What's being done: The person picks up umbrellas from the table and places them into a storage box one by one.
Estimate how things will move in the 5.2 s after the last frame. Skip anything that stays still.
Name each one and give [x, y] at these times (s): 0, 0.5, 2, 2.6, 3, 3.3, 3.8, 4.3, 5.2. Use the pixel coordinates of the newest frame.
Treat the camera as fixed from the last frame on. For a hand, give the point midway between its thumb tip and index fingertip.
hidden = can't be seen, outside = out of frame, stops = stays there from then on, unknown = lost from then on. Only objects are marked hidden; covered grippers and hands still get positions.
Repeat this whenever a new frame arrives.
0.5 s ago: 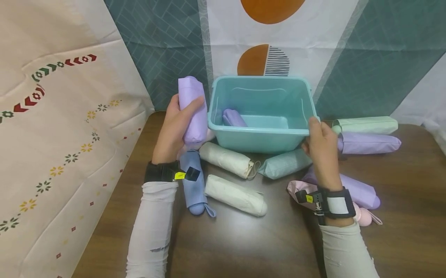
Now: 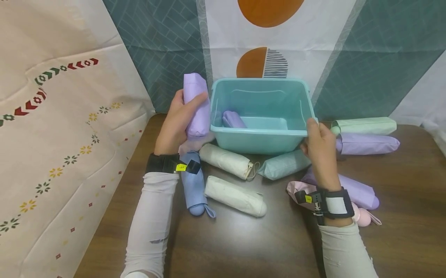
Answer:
lavender folded umbrella: [197, 105] [198, 101] [206, 103] [209, 103] [212, 103] [220, 105] [236, 115] stops
left hand: [196, 92] [199, 90] [207, 95] [211, 93] [208, 89] [210, 88] [202, 92] [190, 101] [179, 117]

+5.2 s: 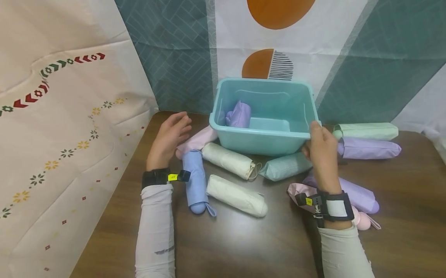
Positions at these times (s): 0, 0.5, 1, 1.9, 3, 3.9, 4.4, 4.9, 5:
pink folded umbrella: [199, 141] [199, 141] [199, 141] [199, 141] [198, 139] [196, 126] [190, 125] stops
left hand: [185, 116] [186, 126] [186, 131] [183, 142] [183, 144] [180, 119] [179, 112] [185, 113] [185, 113]

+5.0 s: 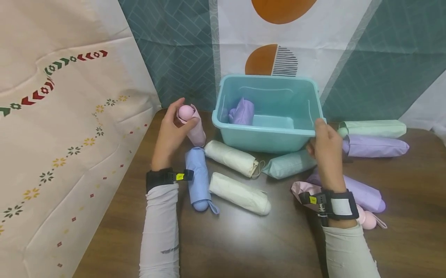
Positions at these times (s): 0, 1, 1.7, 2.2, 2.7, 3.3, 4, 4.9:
pink folded umbrella: [192, 125] [184, 124] [184, 125] [180, 124] [174, 123] [184, 119] [201, 124] [202, 124]
left hand: [187, 110] [180, 112] [184, 118] [181, 121] [173, 115] [185, 111] [207, 117] [210, 130]

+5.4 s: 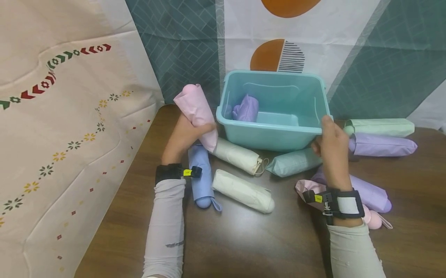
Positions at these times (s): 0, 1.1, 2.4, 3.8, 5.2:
pink folded umbrella: [199, 117] [193, 109] [206, 99] [220, 93] [238, 107]
left hand: [206, 119] [196, 106] [204, 92] [217, 94] [203, 94]

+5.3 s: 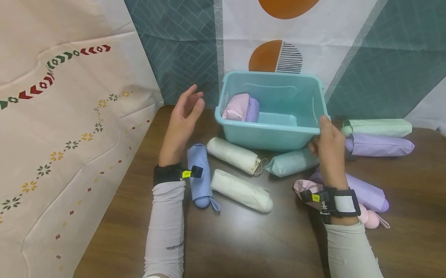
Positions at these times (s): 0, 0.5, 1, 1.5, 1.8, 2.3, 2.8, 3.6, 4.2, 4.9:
blue folded umbrella: [200, 177] [200, 177] [200, 177] [200, 177] [197, 171] [196, 157] [195, 143] [196, 144] [194, 135] [199, 138]
left hand: [198, 94] [199, 103] [203, 130] [199, 139] [193, 133] [189, 134] [183, 121] [187, 126] [185, 119] [190, 120]

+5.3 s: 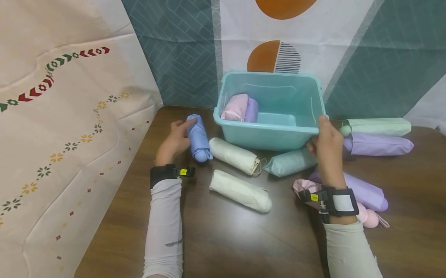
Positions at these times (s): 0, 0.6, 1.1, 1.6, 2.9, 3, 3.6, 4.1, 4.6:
blue folded umbrella: [198, 138] [200, 140] [193, 140] [192, 140] [196, 131] [196, 129] [192, 124] stops
left hand: [188, 130] [196, 139] [190, 140] [193, 145] [194, 132] [195, 129] [191, 123] [194, 118] [190, 116]

